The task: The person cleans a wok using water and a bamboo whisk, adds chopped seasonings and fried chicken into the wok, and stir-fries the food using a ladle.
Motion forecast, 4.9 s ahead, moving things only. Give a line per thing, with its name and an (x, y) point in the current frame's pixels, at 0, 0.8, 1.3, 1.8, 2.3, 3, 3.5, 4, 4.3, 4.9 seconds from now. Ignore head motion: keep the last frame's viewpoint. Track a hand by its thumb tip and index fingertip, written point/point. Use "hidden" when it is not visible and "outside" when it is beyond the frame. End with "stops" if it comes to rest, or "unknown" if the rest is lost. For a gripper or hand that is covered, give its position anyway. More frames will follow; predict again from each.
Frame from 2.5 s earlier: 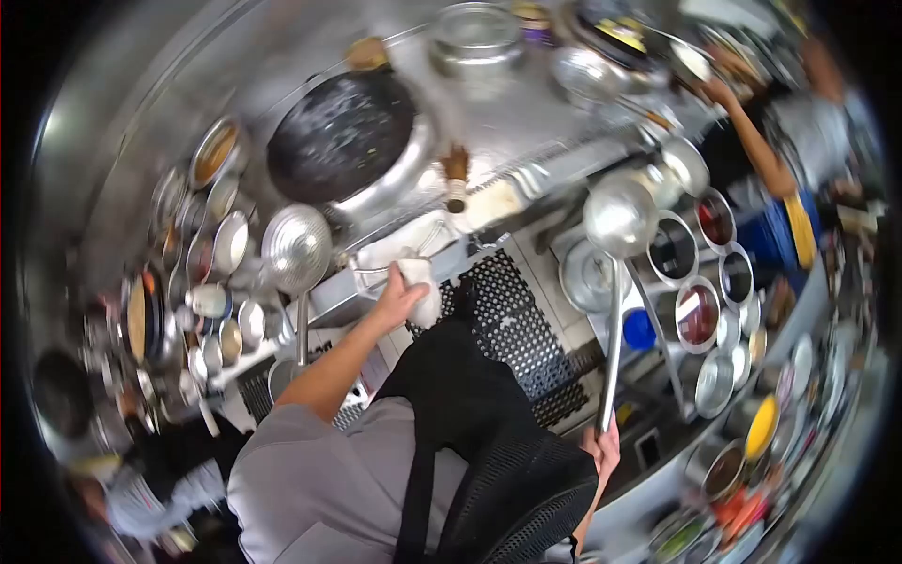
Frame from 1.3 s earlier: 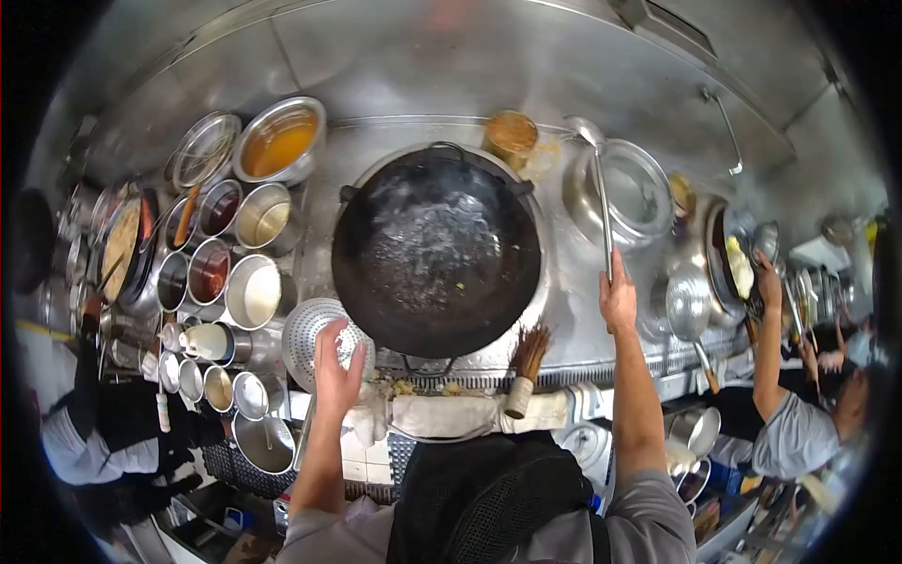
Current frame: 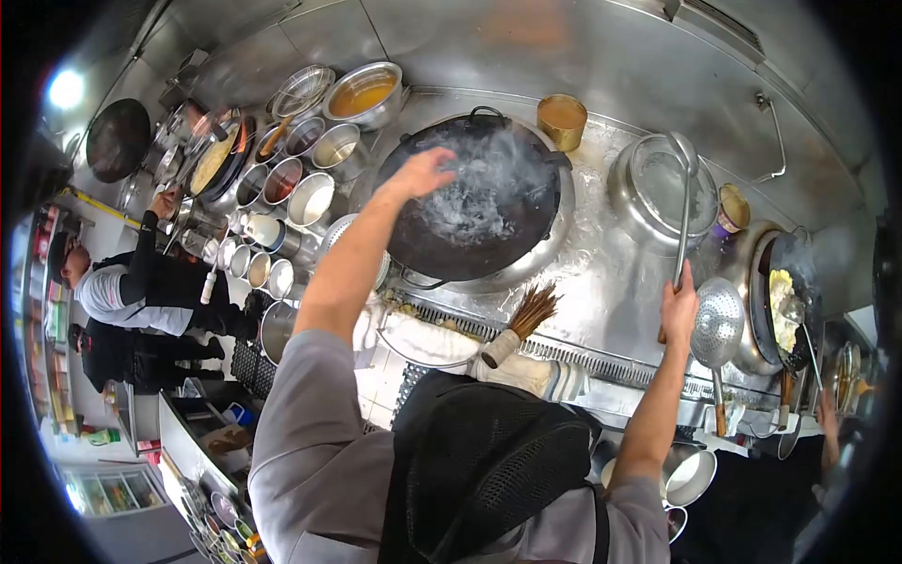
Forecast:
long steel ladle with wooden grip: (686, 219) (566, 235) (395, 224) (368, 232) (384, 225) (395, 222) (406, 226) (411, 231) (419, 232) (445, 238)
bamboo wok whisk: (520, 327) (520, 327) (520, 327) (525, 324) (469, 174) (459, 206) (458, 208) (486, 194) (474, 181) (546, 340)
left hand: (452, 178)/(450, 156) (440, 272)/(452, 247) (412, 319)/(414, 292) (362, 297)/(359, 270) (365, 293)/(365, 267) (347, 288)/(351, 264) (350, 294)/(354, 271) (348, 297)/(355, 275) (360, 291)/(358, 281) (394, 266)/(397, 238)
right hand: (671, 282)/(688, 262) (613, 279)/(611, 283) (428, 261)/(423, 253) (504, 332)/(535, 320) (466, 202)/(489, 192) (465, 225)/(474, 220) (473, 228)/(478, 214) (488, 217)/(492, 201) (471, 214)/(492, 194) (520, 358)/(551, 341)

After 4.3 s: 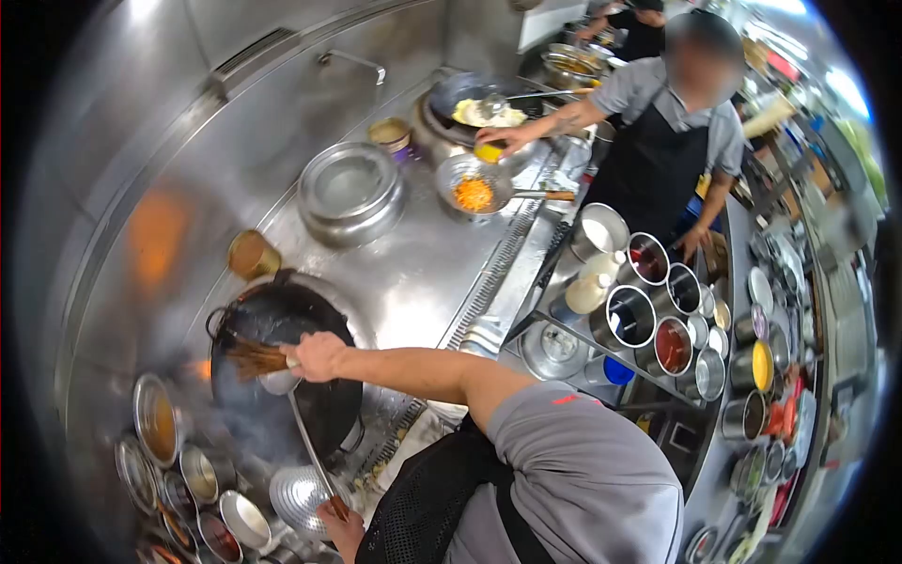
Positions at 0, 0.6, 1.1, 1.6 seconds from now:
long steel ladle with wooden grip: (302, 430) (308, 410) (328, 428) (328, 428)
bamboo wok whisk: (271, 358) (428, 349) (430, 356) (437, 360)
left hand: (346, 505)/(336, 504) (326, 462)/(300, 450) (446, 410)/(437, 391) (543, 415)/(546, 400)
right hand: (299, 375)/(288, 349) (446, 373)/(438, 341) (450, 379)/(442, 355) (697, 355)/(703, 341)

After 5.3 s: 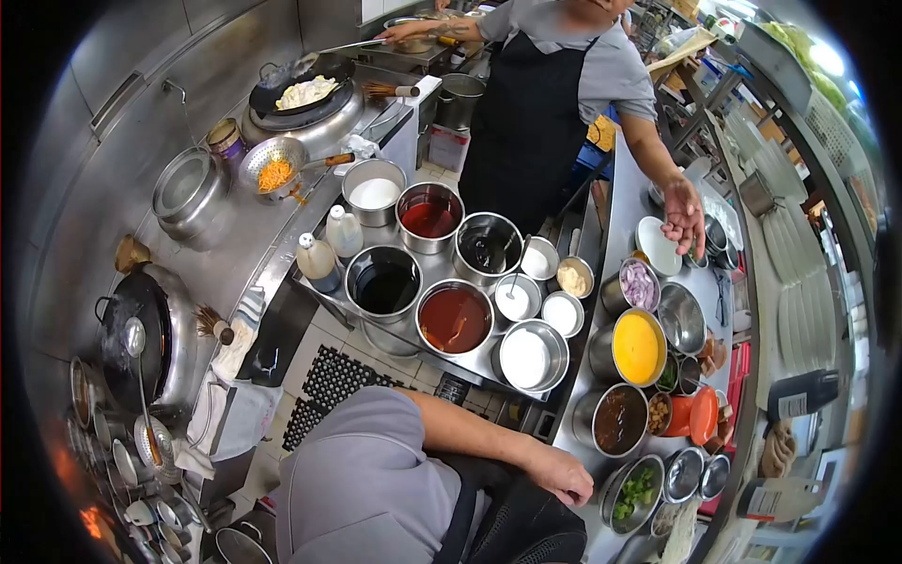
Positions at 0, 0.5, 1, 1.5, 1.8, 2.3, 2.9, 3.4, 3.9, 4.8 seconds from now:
bamboo wok whisk: (214, 326) (214, 326) (214, 326) (214, 326) (214, 326) (214, 326) (214, 326) (195, 301) (127, 327) (127, 323)

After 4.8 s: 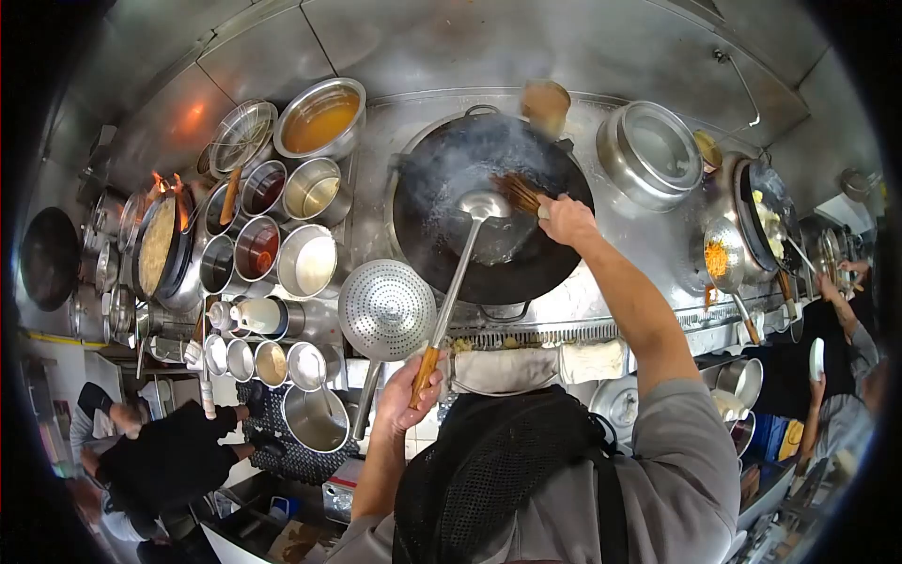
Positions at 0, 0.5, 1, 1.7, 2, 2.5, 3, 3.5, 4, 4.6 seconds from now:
long steel ladle with wooden grip: (458, 279) (453, 276) (459, 279) (465, 284) (486, 281) (597, 336) (619, 325) stops
bamboo wok whisk: (530, 199) (460, 232) (530, 213) (581, 161) (640, 124) (722, 297) (578, 277) (519, 257) (541, 211) (567, 200)
small white cloth: (441, 374) (441, 374) (441, 374) (441, 374) (441, 374) (441, 374) (430, 372) (436, 371) (424, 370) (501, 321)
left hand: (418, 354)/(442, 355) (414, 351)/(441, 347) (417, 359)/(434, 358) (424, 369)/(421, 355) (455, 394)/(450, 365) (577, 431)/(573, 406) (463, 402)/(447, 389) (431, 385)/(417, 370) (408, 361)/(417, 346) (503, 308)/(499, 302)
right hand: (535, 222)/(537, 194) (505, 257)/(502, 227) (545, 217)/(538, 195) (586, 185)/(587, 151) (637, 198)/(645, 159) (713, 329)/(722, 310) (616, 314)/(611, 285) (531, 252)/(530, 241) (548, 228)/(548, 215) (556, 229)/(558, 219)

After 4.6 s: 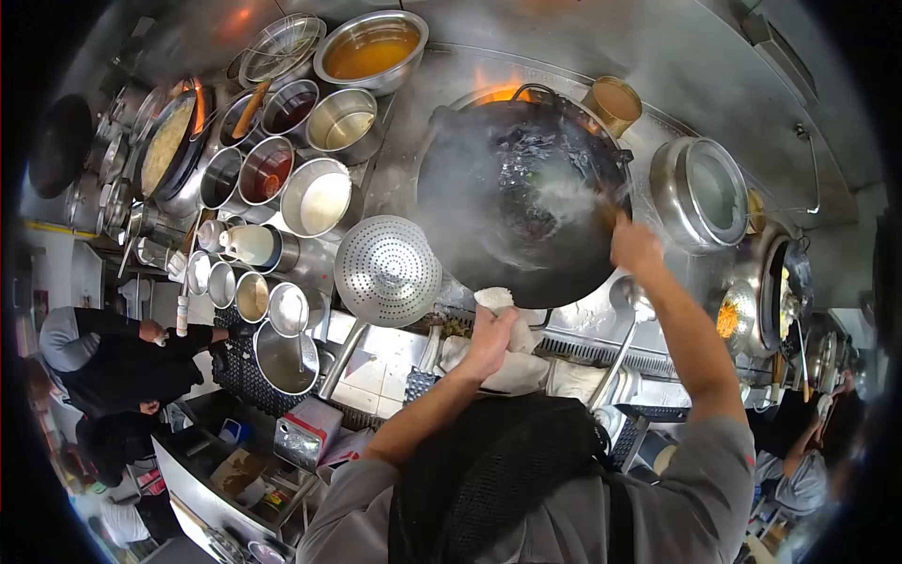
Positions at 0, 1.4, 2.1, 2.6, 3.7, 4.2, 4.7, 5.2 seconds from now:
bamboo wok whisk: (613, 216) (480, 222) (452, 218) (554, 268) (540, 268) (567, 275) (544, 245) (505, 261)
left hand: (514, 309)/(511, 300) (503, 309)/(491, 295) (513, 314)/(503, 301) (510, 311)/(499, 300) (507, 311)/(499, 296) (502, 307)/(493, 294) stops
right hand: (593, 243)/(597, 232) (502, 256)/(506, 227) (457, 200)/(454, 206) (567, 279)/(560, 260) (561, 282)/(558, 251) (595, 273)/(587, 249) (564, 259)/(565, 240) (527, 287)/(526, 259)

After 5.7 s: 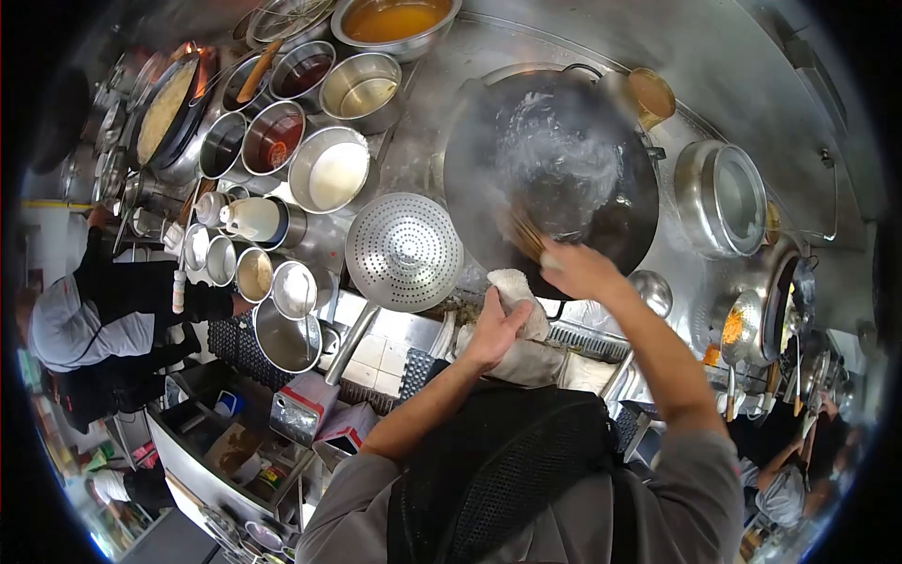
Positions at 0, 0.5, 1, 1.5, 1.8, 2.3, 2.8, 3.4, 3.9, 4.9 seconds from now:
bamboo wok whisk: (528, 237) (541, 236) (521, 224) (519, 152) (557, 132) (606, 177) (594, 162) (678, 230) (642, 386) (601, 306)
small white cloth: (517, 299) (516, 299) (517, 299) (520, 298) (519, 298) (520, 298) (519, 299) (522, 298) (516, 322) (548, 316)
large black wok: (551, 185) (551, 183) (555, 185) (555, 183) (556, 183) (550, 186) (553, 183) (569, 195) (575, 229) (655, 217)
left hand: (526, 300)/(514, 288) (526, 302)/(515, 289) (527, 303)/(511, 290) (530, 304)/(515, 293) (532, 303)/(514, 291) (530, 302)/(517, 289) (529, 303)/(515, 287) (538, 295)/(537, 293) (536, 331)/(531, 318) (559, 330)/(553, 298)
right hand: (554, 262)/(554, 239) (568, 265)/(566, 236) (545, 263)/(543, 229) (506, 159)/(500, 167) (532, 134)/(524, 142) (616, 220)/(620, 209) (592, 203)/(598, 201) (673, 284)/(682, 260) (623, 427)/(644, 400) (617, 341)/(629, 306)

